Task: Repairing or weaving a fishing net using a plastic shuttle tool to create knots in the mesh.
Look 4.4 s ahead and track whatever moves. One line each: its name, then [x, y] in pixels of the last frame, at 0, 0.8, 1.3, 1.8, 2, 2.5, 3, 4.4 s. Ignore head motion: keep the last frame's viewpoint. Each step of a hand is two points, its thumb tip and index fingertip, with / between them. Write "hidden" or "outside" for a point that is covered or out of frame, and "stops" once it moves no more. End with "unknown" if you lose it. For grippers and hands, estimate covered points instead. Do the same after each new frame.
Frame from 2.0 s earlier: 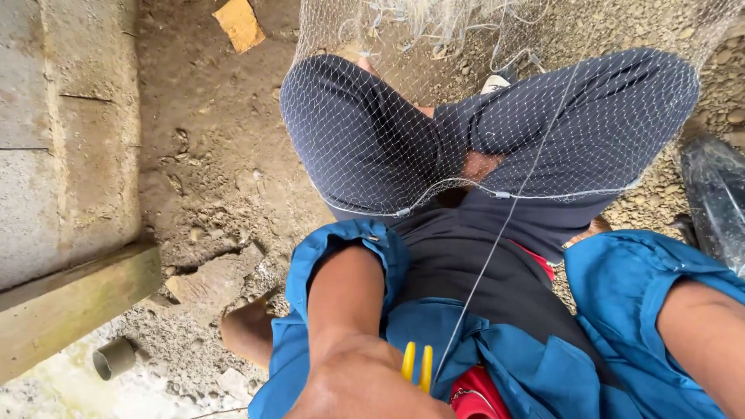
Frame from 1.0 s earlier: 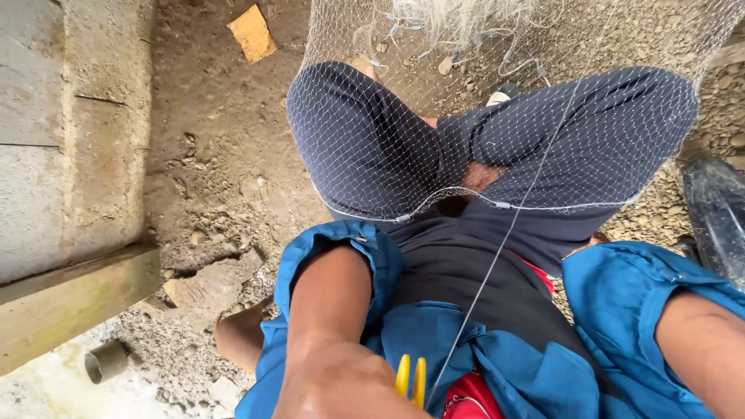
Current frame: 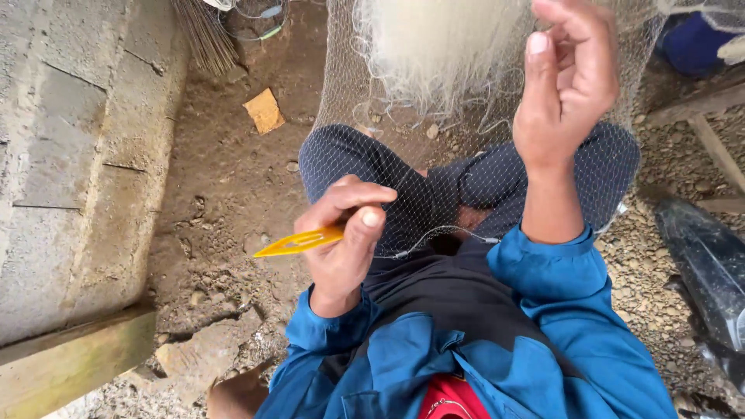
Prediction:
yellow plastic netting shuttle: [317, 237] [437, 127] [488, 56] [465, 66] [463, 68] [459, 66] [403, 119] [283, 204]
white mesh fishing net: [477, 122] [496, 115] [510, 109] [508, 107] [507, 109] [506, 109] [513, 107] [518, 108]
left hand: [373, 211]/[390, 195] [474, 107]/[486, 77] [483, 50]/[488, 11] [455, 66]/[471, 21] [445, 70]/[467, 22] [453, 63]/[466, 33] [464, 121]/[431, 44] [294, 218]/[307, 126]
right hand: [545, 39]/[540, 10] [647, 55]/[662, 50] [697, 27]/[716, 64] [682, 11]/[623, 16] [677, 13]/[625, 2] [659, 39]/[626, 35] [706, 31]/[659, 22] [665, 72]/[656, 61]

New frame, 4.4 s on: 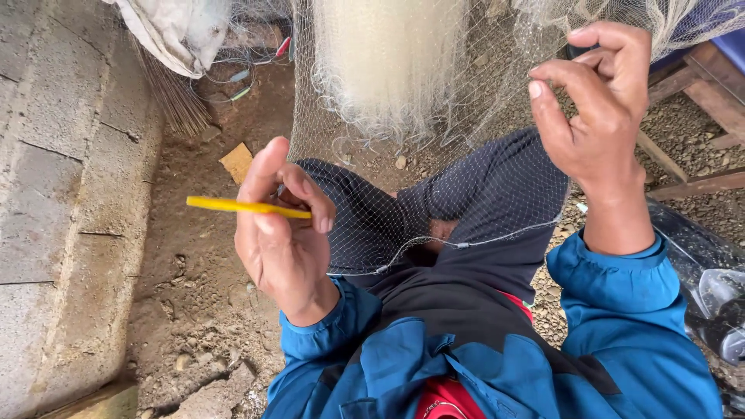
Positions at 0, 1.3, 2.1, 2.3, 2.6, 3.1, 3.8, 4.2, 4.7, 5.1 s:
yellow plastic netting shuttle: [256, 208] [495, 119] [496, 125] [497, 128] [495, 146] [499, 154] [445, 203] [498, 127] [459, 139] [300, 187]
white mesh fishing net: [456, 126] [446, 122] [448, 115] stops
left hand: [266, 215]/[272, 146] [497, 136]/[489, 103] [509, 108]/[501, 73] [499, 108]/[503, 85] [472, 117]/[499, 98] [485, 120]/[507, 98] [461, 163]/[467, 144] [476, 109]/[505, 71] [491, 135]/[487, 98] [331, 172]/[358, 134]

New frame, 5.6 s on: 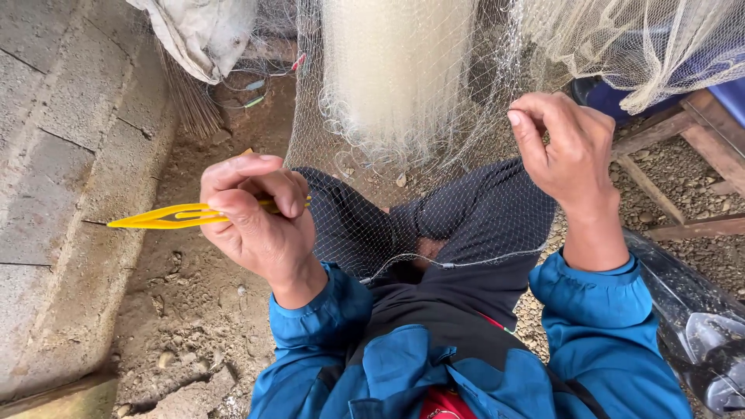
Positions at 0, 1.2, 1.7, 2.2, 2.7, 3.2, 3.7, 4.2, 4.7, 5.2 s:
yellow plastic netting shuttle: [209, 213] [448, 141] [455, 149] [421, 195] [334, 137] [279, 229] [578, 353] [588, 330] [581, 315] [583, 312]
white mesh fishing net: [431, 135] [426, 137] [427, 138] [428, 139] [408, 122] [395, 108] [383, 136] [387, 138] stops
left hand: [220, 199]/[268, 165] [437, 154]/[447, 122] [447, 166]/[455, 133] [421, 204]/[424, 172] [334, 140]/[339, 123] [289, 228]/[282, 213] [554, 350]/[588, 337] [554, 319]/[593, 307] [549, 306]/[584, 294] [552, 304]/[583, 293]
right hand: [514, 110]/[518, 106] [511, 107]/[511, 111] [508, 111]/[511, 111] [512, 99]/[513, 104] [473, 92]/[471, 77] [405, 120]/[394, 103] [410, 122]/[415, 102] [384, 125]/[413, 91] [375, 115]/[444, 75] [383, 114]/[413, 85]

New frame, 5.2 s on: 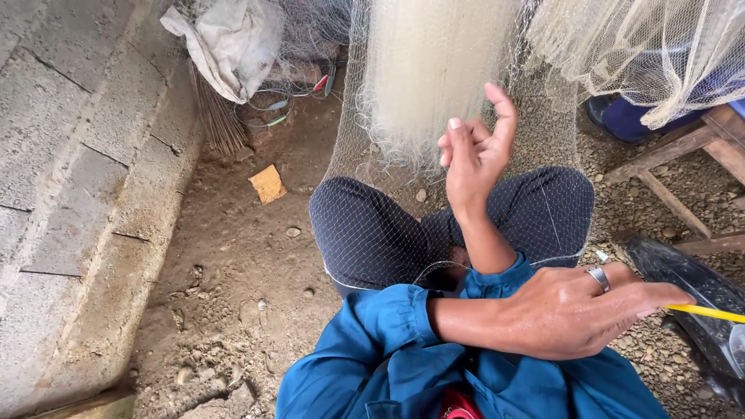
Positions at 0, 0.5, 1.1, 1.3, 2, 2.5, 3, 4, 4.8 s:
yellow plastic netting shuttle: [678, 306] [678, 308] [666, 307] [669, 312] [537, 190] [389, 96] [414, 109] [416, 76] [402, 103]
left hand: [639, 301]/[677, 286] [634, 298]/[681, 288] [625, 303]/[667, 290] [619, 304]/[669, 290] [504, 201]/[527, 177] [389, 91]/[412, 81] [400, 118]/[415, 100] [449, 81]/[434, 97] [426, 102]/[419, 115]
right hand: [456, 119]/[486, 92] [456, 111]/[521, 79] [482, 100]/[483, 83] [459, 107]/[461, 93] [445, 117]/[442, 103] [444, 85]/[432, 73] [496, 73]/[496, 51] [483, 77]/[476, 68] [440, 124]/[440, 117]

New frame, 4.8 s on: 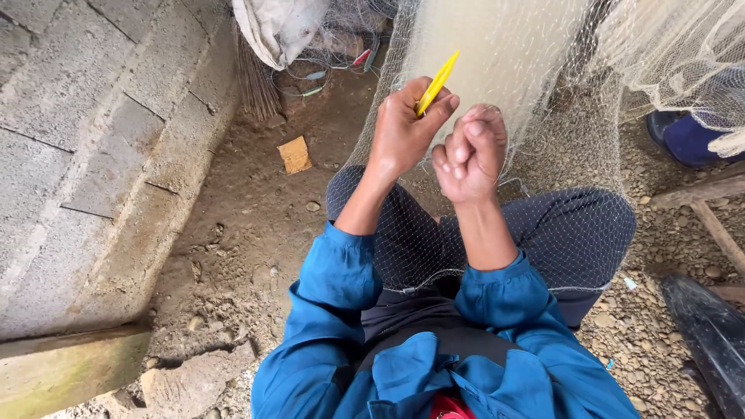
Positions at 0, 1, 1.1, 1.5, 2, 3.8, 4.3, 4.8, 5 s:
yellow plastic netting shuttle: [428, 97] [521, 350] [526, 353] [525, 292] [409, 116] [477, 122] [459, 286] [467, 320] [472, 324]
left hand: [454, 99]/[444, 112] [527, 364]/[547, 337] [530, 368]/[552, 340] [507, 298]/[535, 268] [400, 118]/[432, 107] [498, 139]/[500, 140] [464, 294]/[484, 298] [484, 332]/[488, 327] [489, 338]/[494, 332]
right hand: [466, 125]/[466, 118] [455, 112]/[462, 91] [456, 115]/[463, 94] [480, 105]/[480, 102] [484, 113]/[480, 107] [472, 131]/[470, 126] [481, 118]/[477, 107] stops

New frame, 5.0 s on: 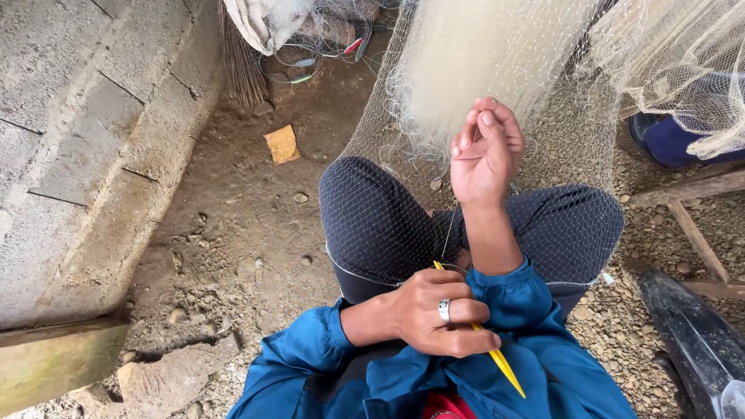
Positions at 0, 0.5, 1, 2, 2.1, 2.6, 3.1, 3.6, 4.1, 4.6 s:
yellow plastic netting shuttle: [477, 327] [488, 330] [474, 211] [453, 126] [460, 127] [505, 128] [470, 109] [432, 102] [459, 141] [469, 295]
left hand: [494, 341]/[500, 336] [501, 338]/[512, 335] [450, 229]/[471, 223] [439, 131]/[474, 129] [450, 131]/[482, 128] [517, 137]/[520, 112] [485, 109]/[522, 105] [478, 109]/[463, 126] [498, 158]/[510, 169] [493, 310]/[501, 326]
right hand: [484, 117]/[481, 106] [495, 113]/[491, 115] [503, 123]/[500, 121] [505, 138]/[503, 140] [509, 138]/[508, 140] [490, 138]/[487, 142] [499, 125]/[506, 127] [507, 125]/[504, 128] [498, 140]/[501, 132] [495, 140]/[495, 137]

